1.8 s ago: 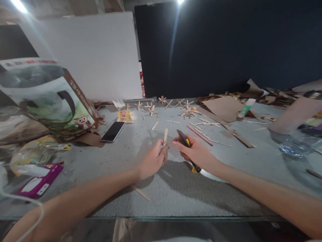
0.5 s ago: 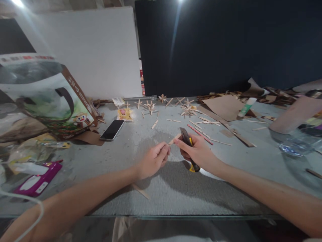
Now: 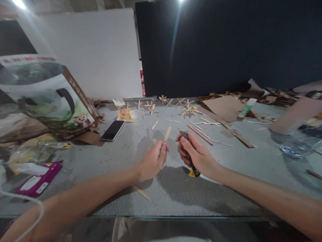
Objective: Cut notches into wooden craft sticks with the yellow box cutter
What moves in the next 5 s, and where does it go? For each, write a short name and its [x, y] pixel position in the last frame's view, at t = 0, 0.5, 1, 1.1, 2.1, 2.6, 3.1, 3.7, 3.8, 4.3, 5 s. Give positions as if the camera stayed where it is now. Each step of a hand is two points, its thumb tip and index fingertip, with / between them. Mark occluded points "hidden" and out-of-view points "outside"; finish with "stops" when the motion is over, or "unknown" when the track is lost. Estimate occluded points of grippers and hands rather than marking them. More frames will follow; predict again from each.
yellow and black box cutter: [189, 155] [187, 169] [187, 169] [187, 171] [188, 169] [193, 166] [191, 157] [190, 156] [188, 158] [186, 161] [186, 162]
short flat wooden craft stick: [167, 137] [170, 138] [173, 140] [172, 140] [171, 140] [172, 141] [166, 133] [168, 143] [167, 138] stops
left hand: [166, 145]/[166, 153] [169, 147]/[166, 156] [165, 151]/[168, 153] [164, 152]/[168, 153] [165, 153]/[169, 155] [166, 148]/[169, 153] [162, 137]/[161, 146] [168, 140]/[165, 151] [170, 139]/[167, 146] [174, 143]/[172, 147] [173, 143]/[170, 149]
right hand: [180, 136]/[178, 143] [169, 149]/[175, 158] [168, 148]/[175, 158] [168, 149]/[175, 158] [169, 148]/[173, 156] [171, 147]/[175, 152] [178, 141]/[181, 151] [170, 143]/[178, 147] [169, 144]/[177, 149] [169, 146]/[176, 153] [167, 149]/[176, 154]

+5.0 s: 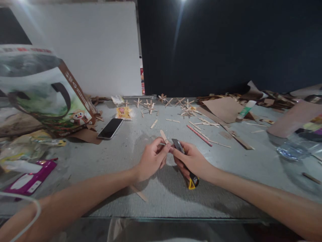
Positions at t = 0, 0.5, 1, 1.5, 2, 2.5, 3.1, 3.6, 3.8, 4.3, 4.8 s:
yellow and black box cutter: [185, 163] [189, 156] [187, 147] [185, 146] [187, 141] [184, 144] [182, 144] stops
short flat wooden craft stick: [165, 139] [164, 138] [167, 149] [168, 152] [163, 145] [161, 141] [163, 137] [165, 139] stops
left hand: [172, 143]/[169, 149] [168, 142]/[167, 148] [166, 155]/[169, 142] [166, 160]/[168, 147] [157, 146]/[157, 149] [161, 140]/[165, 143] [165, 139]/[163, 146] [167, 142]/[164, 149] stops
right hand: [167, 150]/[175, 154] [174, 142]/[176, 145] [178, 144]/[181, 149] [177, 145]/[181, 149] [181, 140]/[178, 140] [178, 143]/[171, 139] [176, 141]/[166, 138] [175, 143]/[164, 140] stops

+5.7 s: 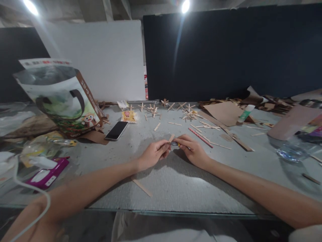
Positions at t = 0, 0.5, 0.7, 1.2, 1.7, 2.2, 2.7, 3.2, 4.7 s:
yellow and black box cutter: [184, 147] [184, 146] [184, 147] [184, 147] [185, 145] [185, 146] [183, 152] stops
short flat wooden craft stick: [170, 141] [171, 142] [170, 140] [169, 142] [166, 146] [166, 152] stops
left hand: [171, 143]/[170, 151] [171, 145]/[170, 152] [171, 142]/[169, 150] [171, 142]/[170, 149] [168, 149]/[171, 136] [168, 155]/[169, 147] [166, 159]/[169, 147] stops
right hand: [179, 144]/[170, 142] [180, 144]/[169, 142] [179, 143]/[168, 141] [179, 144]/[168, 140] [181, 143]/[173, 142] [180, 147]/[175, 145] [179, 152]/[172, 149] [178, 153]/[170, 148] [181, 155]/[172, 150]

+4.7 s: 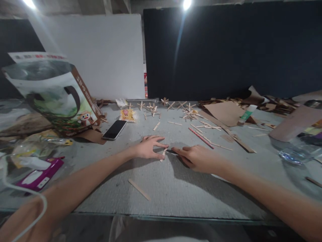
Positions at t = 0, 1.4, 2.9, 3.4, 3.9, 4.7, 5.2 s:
yellow and black box cutter: [181, 154] [182, 151] [181, 152] [185, 143] stops
short flat wooden craft stick: [164, 154] [163, 154] [163, 151] [164, 142] stops
left hand: [165, 160]/[169, 147] [165, 159]/[169, 147] [165, 159]/[167, 145] [169, 150]/[166, 135] [172, 147]/[169, 152] stops
right hand: [181, 156]/[171, 150] [181, 152]/[176, 153] [179, 152]/[176, 154] [183, 145]/[175, 141] [182, 141]/[173, 137] [180, 141]/[172, 139] [180, 143]/[171, 141]

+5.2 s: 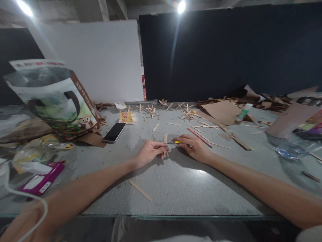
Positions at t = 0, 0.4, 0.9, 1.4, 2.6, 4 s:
right hand: [179, 143]/[171, 142] [179, 143]/[171, 141] [180, 143]/[171, 141] [179, 144]/[169, 139] [180, 140]/[172, 135] [180, 144]/[171, 139]

